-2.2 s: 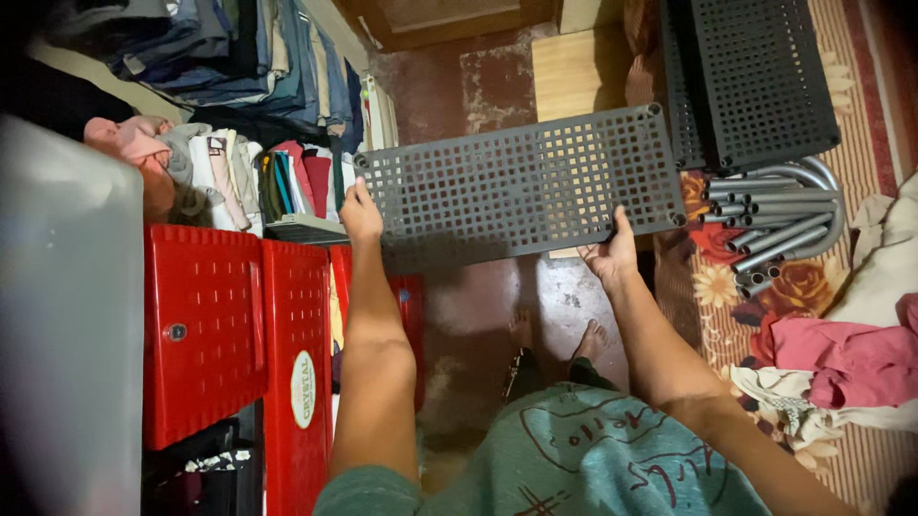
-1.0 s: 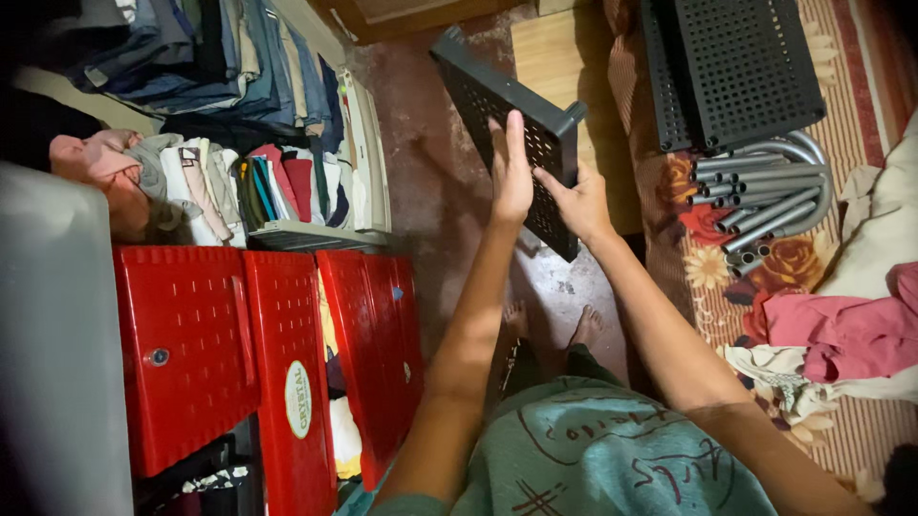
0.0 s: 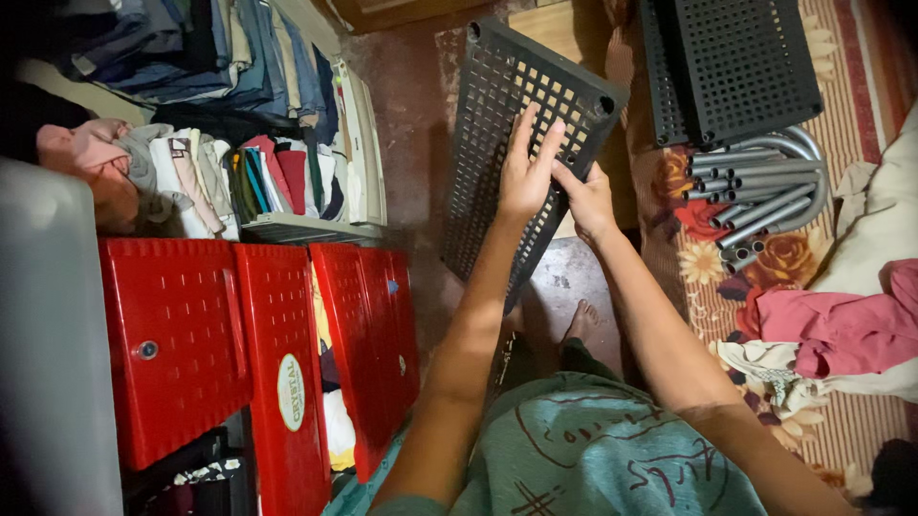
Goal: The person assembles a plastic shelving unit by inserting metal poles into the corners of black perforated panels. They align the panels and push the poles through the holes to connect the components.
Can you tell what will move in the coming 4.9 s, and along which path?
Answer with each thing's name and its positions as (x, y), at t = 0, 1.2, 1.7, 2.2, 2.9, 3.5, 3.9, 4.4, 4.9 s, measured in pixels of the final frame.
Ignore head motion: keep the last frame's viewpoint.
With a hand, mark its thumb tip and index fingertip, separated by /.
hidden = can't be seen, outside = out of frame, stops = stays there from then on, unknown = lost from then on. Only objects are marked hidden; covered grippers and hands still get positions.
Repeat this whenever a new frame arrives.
black perforated shelf panel: (519, 161) (550, 164) (566, 147) (583, 150) (588, 142) (589, 136) (583, 134) stops
short gray tube: (742, 255) (742, 255) (742, 255) (742, 255) (742, 255) (742, 255) (742, 255) (739, 234) (742, 232)
left hand: (557, 128)/(532, 105) (492, 110)/(495, 105) (522, 128)/(527, 106) (536, 120)/(542, 110) (531, 121)/(539, 114) (533, 128)/(536, 121) (525, 133)/(528, 126) stops
right hand: (555, 164)/(556, 154) (526, 160)/(531, 107) (570, 154)/(575, 119) (626, 163)/(635, 135) (655, 211)/(670, 192) (665, 260)/(691, 246) (691, 247)/(696, 241) (701, 250)/(711, 244) (715, 244)/(727, 243)

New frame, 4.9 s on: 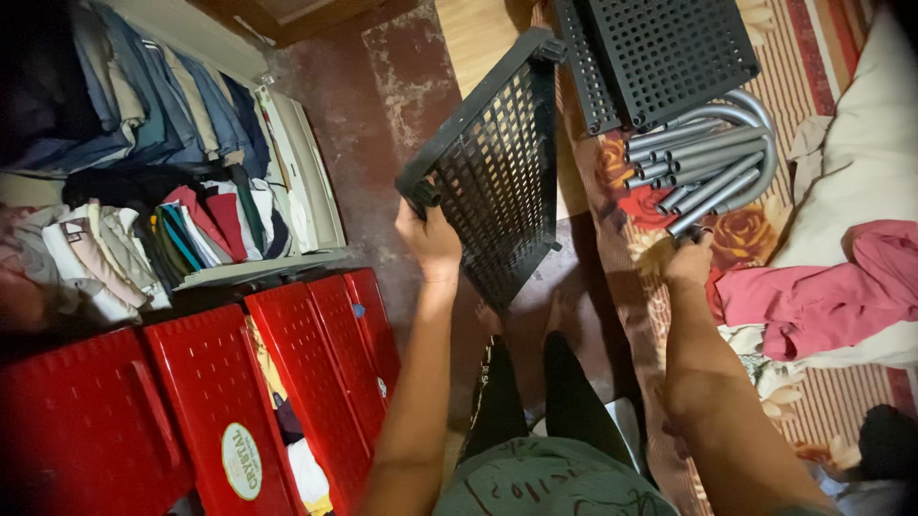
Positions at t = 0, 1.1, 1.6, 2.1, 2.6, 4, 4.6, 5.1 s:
black perforated shelf panel: (492, 169) (493, 174) (428, 155) (346, 137) (345, 141) (354, 161) stops
short gray tube: (693, 236) (665, 208) (296, 337) (150, 400) (129, 402) (203, 414) (208, 392) (217, 386)
left hand: (428, 187)/(430, 177) (428, 187)/(429, 174) (368, 166)/(343, 141) (331, 175)/(292, 141) (333, 175)/(295, 140) (348, 195)/(312, 169) stops
right hand: (679, 233)/(693, 228) (662, 199)/(679, 191) (437, 217)/(429, 178) (366, 218)/(344, 179) (348, 213)/(329, 171) (374, 222)/(378, 204) (403, 187)/(407, 187) (399, 210)/(413, 158)

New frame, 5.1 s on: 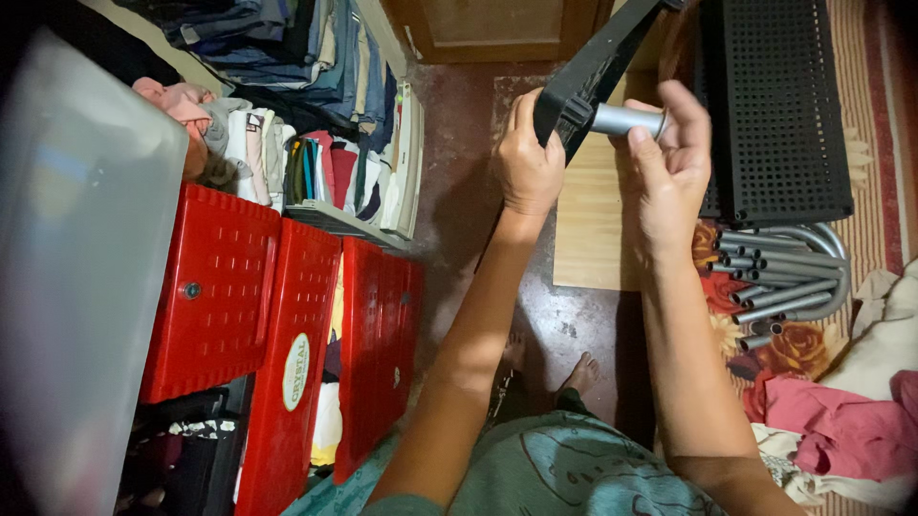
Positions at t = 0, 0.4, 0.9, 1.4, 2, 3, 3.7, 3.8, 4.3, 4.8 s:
black perforated shelf panel: (577, 100) (575, 98) (590, 111) (602, 113) (600, 111) (604, 110) stops
short gray tube: (628, 122) (609, 138) (602, 152) stops
left hand: (549, 124)/(544, 87) (553, 127)/(547, 87) (563, 130)/(560, 100) (569, 126)/(565, 95) (581, 121)/(568, 98) (581, 122)/(570, 97) (584, 122)/(572, 98) (584, 123)/(573, 99) (586, 120)/(576, 99) (576, 122)/(569, 94)
right hand: (637, 132)/(666, 96) (597, 156)/(628, 139) (601, 160)/(595, 164) (605, 142)/(582, 161) (599, 147)/(575, 153) (605, 146)/(577, 153) (604, 144)/(578, 152) (605, 145)/(577, 151) (598, 150)/(577, 156) (619, 131)/(593, 155)

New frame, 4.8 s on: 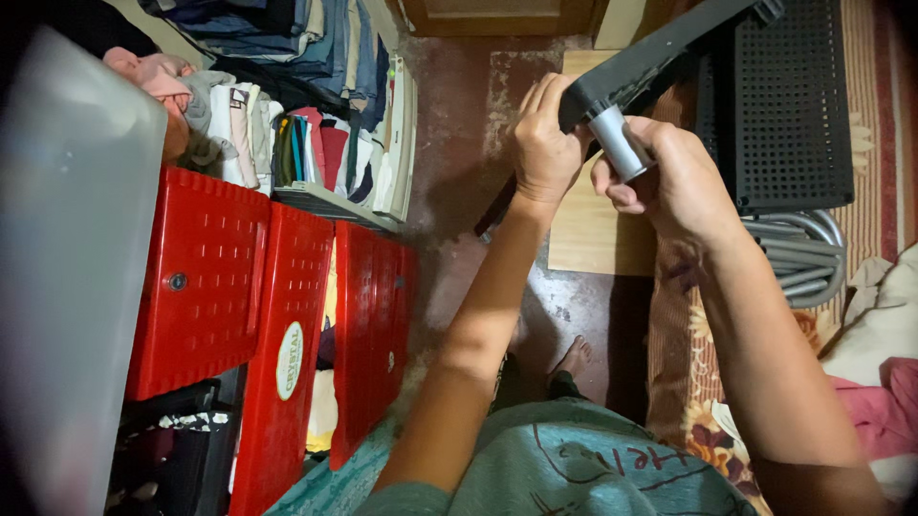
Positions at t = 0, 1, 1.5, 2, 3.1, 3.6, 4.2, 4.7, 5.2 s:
left hand: (583, 111)/(577, 80) (580, 110)/(573, 80) (582, 106)/(575, 78) (579, 109)/(573, 81) (585, 109)/(573, 83) (592, 120)/(582, 87) (587, 115)/(585, 88) (595, 115)/(589, 87) (602, 114)/(586, 91)
right hand: (631, 122)/(602, 147) (620, 133)/(602, 145) (617, 146)/(606, 155) (601, 154)/(618, 129) (597, 152)/(616, 128) (616, 138)/(592, 155) (604, 155)/(620, 138) (616, 139)/(590, 160) (602, 155)/(596, 169)

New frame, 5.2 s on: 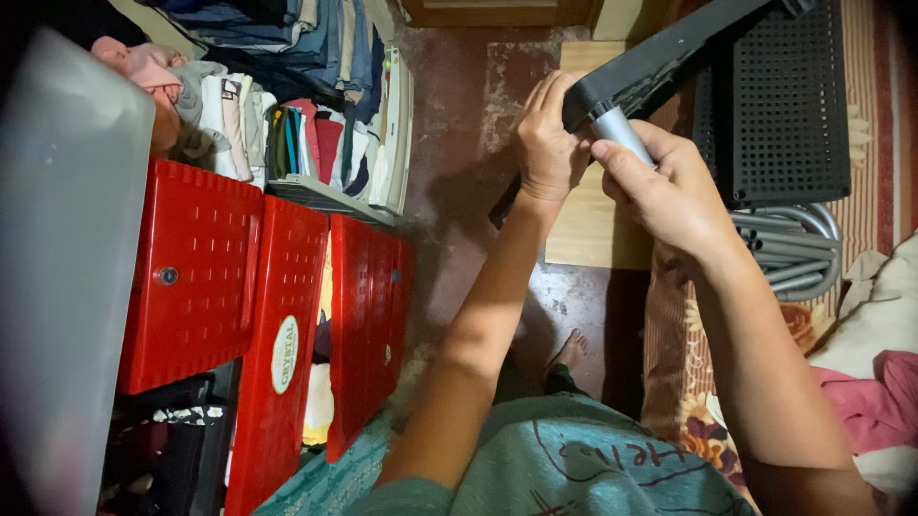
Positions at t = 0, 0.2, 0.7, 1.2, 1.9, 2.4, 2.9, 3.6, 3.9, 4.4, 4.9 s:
right hand: (601, 147)/(595, 161) (615, 138)/(586, 148) (610, 150)/(594, 161) (618, 146)/(595, 159) (601, 155)/(596, 152) (610, 151)/(589, 166) (597, 156)/(594, 158) (595, 158)/(603, 167) (595, 159)/(616, 155) (593, 159)/(612, 156) (608, 150)/(599, 176)

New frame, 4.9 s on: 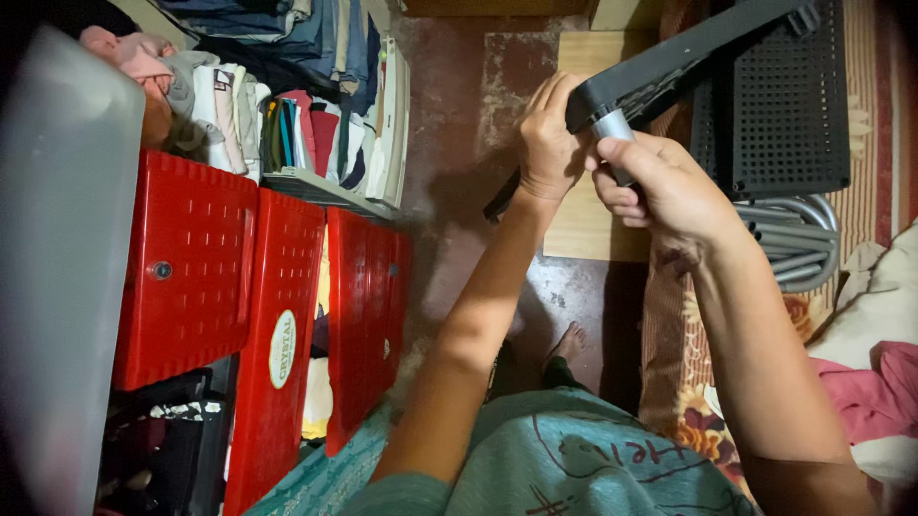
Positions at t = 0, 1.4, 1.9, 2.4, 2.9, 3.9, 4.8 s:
black perforated shelf panel: (637, 95) (655, 122) (664, 142) (662, 106) (654, 116) (633, 117) (618, 93)
short gray tube: (620, 145) (628, 140) (660, 140) (644, 149) (640, 158) (586, 149) (590, 139)
left hand: (603, 106)/(589, 83) (614, 102)/(599, 69) (635, 112)/(634, 77) (623, 98)/(617, 78) (650, 131)/(612, 94) (582, 100)/(575, 97) (577, 97)/(575, 80)
right hand: (608, 143)/(599, 169) (636, 111)/(620, 85) (688, 96)/(653, 87) (667, 135)/(639, 158) (625, 141)/(647, 170) (553, 156)/(581, 163) (557, 148)/(582, 153)

